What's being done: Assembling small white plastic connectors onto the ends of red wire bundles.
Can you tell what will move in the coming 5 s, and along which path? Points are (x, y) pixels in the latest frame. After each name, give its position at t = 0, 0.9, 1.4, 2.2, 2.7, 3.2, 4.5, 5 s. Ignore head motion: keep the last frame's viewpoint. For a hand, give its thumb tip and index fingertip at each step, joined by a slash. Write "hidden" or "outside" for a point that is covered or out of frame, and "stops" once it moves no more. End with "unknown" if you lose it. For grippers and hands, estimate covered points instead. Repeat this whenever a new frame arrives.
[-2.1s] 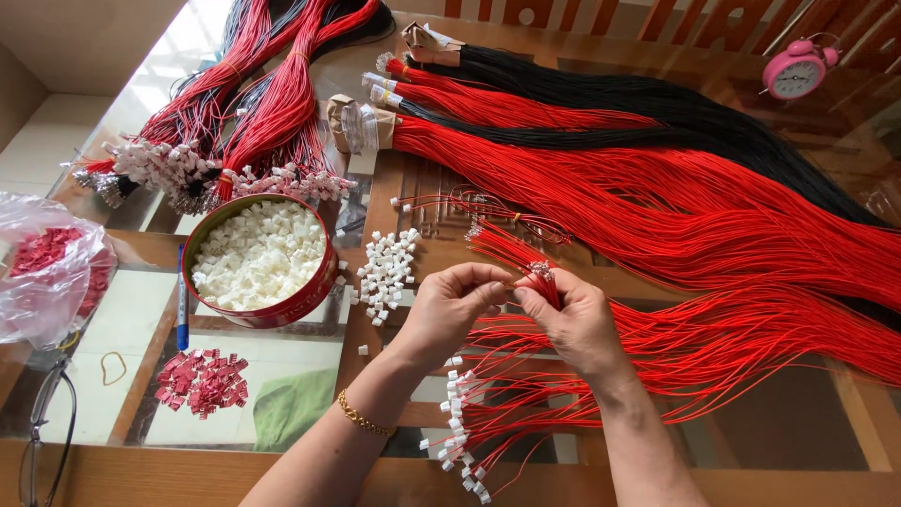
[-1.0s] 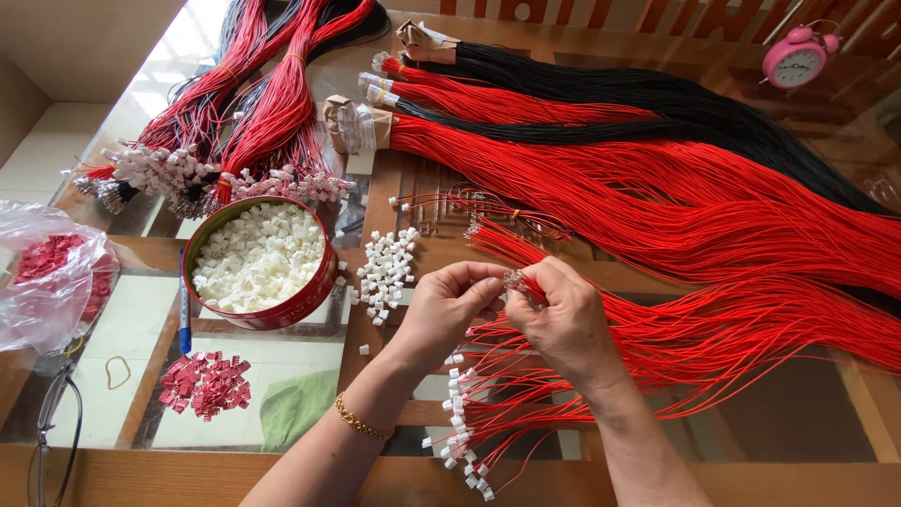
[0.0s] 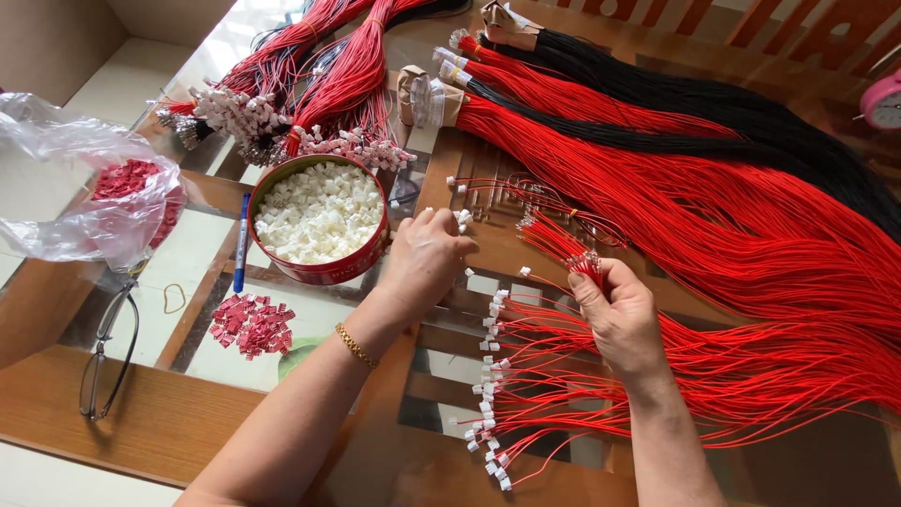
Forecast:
small bunch of red wires with metal terminals: (591, 273) (598, 301) (613, 301) (589, 278) (586, 279) (577, 284) (625, 283) (643, 284)
left hand: (465, 260)/(471, 253) (555, 296)/(559, 291) (570, 297)/(577, 302) (540, 253)/(552, 258) (538, 256)/(549, 261) (549, 266)/(553, 266) (557, 271)/(567, 255) (578, 257)/(593, 245)
right hand: (568, 273)/(568, 276) (560, 305)/(559, 299) (591, 305)/(586, 304) (562, 283)/(563, 285) (560, 287)/(561, 286) (554, 289)/(554, 291) (584, 279)/(586, 280) (602, 271)/(599, 277)

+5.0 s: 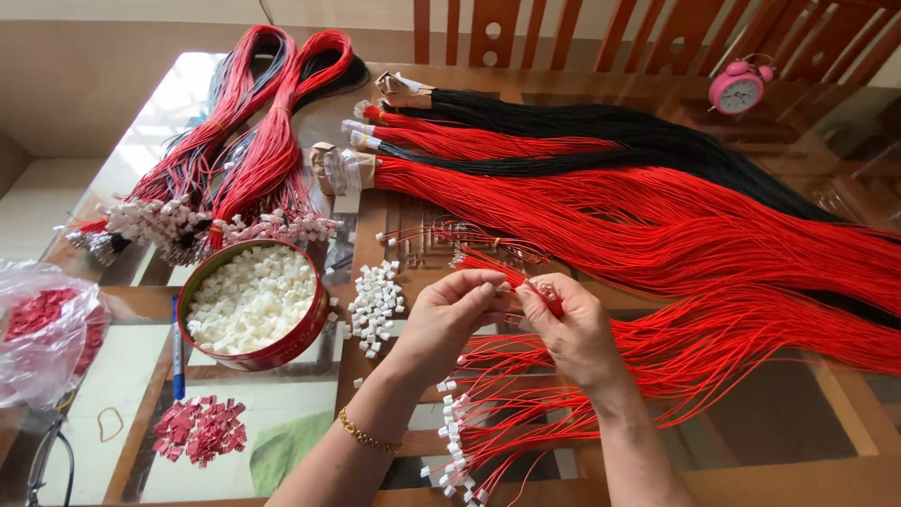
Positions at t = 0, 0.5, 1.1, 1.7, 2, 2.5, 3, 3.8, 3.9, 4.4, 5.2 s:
small bunch of red wires with metal terminals: (548, 299) (544, 295) (534, 297) (525, 296) (559, 275) (534, 291) (522, 301) (533, 299) (529, 301) (524, 306) (559, 276)
left hand: (489, 286)/(500, 273) (484, 288)/(491, 270) (485, 294)/(493, 278) (488, 307)/(491, 293) (405, 273)/(408, 264) (400, 259)/(394, 268) (491, 300)/(491, 291) (471, 295)/(486, 284) (469, 292)/(483, 280) (468, 293)/(479, 288) (459, 328)/(456, 320)
right hand: (511, 295)/(510, 300) (508, 296)/(516, 297) (507, 298)/(509, 301) (503, 298)/(500, 305) (544, 271)/(525, 270) (511, 288)/(508, 289) (498, 302)/(498, 307) (499, 303)/(505, 303) (497, 308)/(501, 306) (495, 315)/(498, 310) (537, 273)/(519, 277)

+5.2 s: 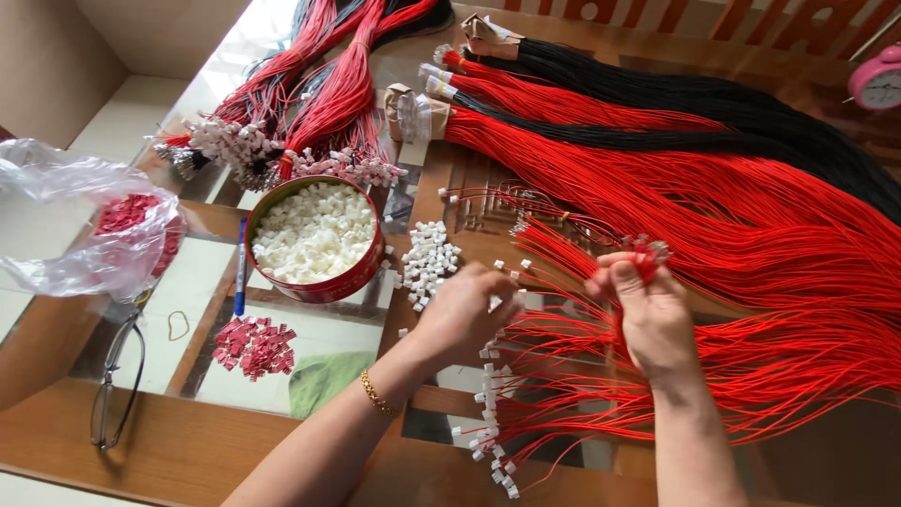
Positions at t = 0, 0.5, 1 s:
small bunch of red wires with metal terminals: (643, 263) (610, 271) (609, 277)
left hand: (519, 301)/(517, 292) (448, 249)/(444, 240) (539, 257)/(553, 253)
right hand: (619, 256)/(596, 257) (581, 269)/(585, 270) (580, 281)/(579, 276)

